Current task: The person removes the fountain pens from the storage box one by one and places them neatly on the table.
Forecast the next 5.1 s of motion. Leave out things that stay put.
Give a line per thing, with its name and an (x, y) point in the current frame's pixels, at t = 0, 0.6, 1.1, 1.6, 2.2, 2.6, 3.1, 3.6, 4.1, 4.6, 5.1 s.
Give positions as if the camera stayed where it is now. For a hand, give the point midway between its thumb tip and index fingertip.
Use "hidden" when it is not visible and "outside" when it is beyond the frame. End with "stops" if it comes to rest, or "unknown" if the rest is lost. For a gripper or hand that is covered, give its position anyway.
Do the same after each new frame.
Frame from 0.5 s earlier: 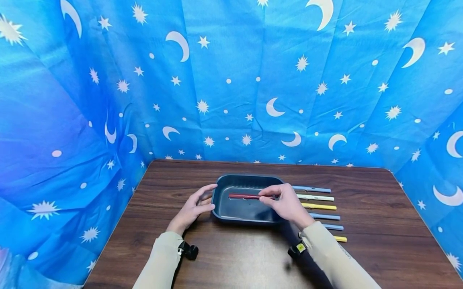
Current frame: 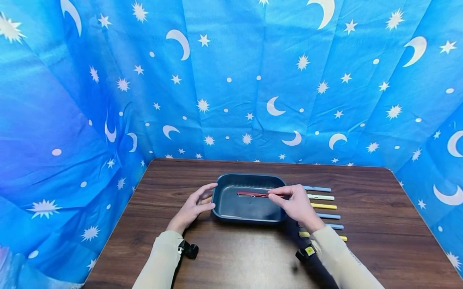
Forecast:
dark red fountain pen: (261, 195) (276, 197) (287, 201) (301, 210) (312, 226) (314, 235) (318, 241) (321, 246) stops
right hand: (257, 193) (274, 195) (286, 200) (302, 208) (312, 222) (315, 231) (318, 237) (319, 242) stops

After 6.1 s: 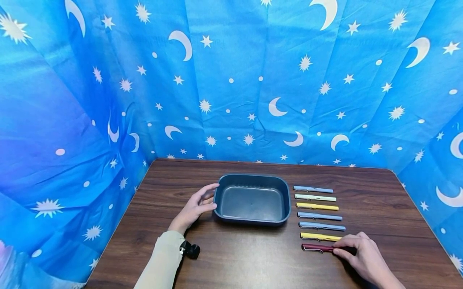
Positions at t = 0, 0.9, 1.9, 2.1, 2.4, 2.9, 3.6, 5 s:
right hand: (321, 246) (319, 236) (286, 200) (275, 194) (263, 189) (246, 194) (241, 208) (245, 209)

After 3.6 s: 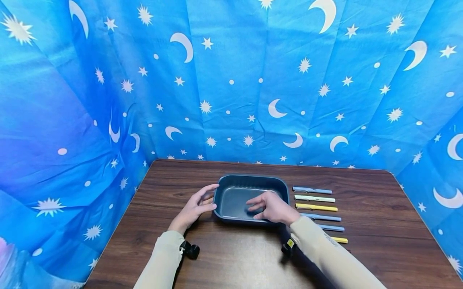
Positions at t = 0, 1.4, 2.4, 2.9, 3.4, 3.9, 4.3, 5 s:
pale pink fountain pen: hidden (243, 218) (242, 212) (243, 209) (245, 199) (255, 193) (265, 196) (284, 202)
right hand: (240, 208) (244, 209) (240, 206) (243, 202) (246, 198) (256, 193) (267, 196) (286, 203)

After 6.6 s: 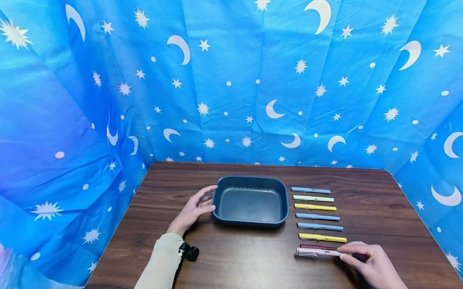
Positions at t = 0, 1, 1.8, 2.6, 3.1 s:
pale pink fountain pen: (323, 253) (327, 261) stops
right hand: (325, 249) (328, 260) stops

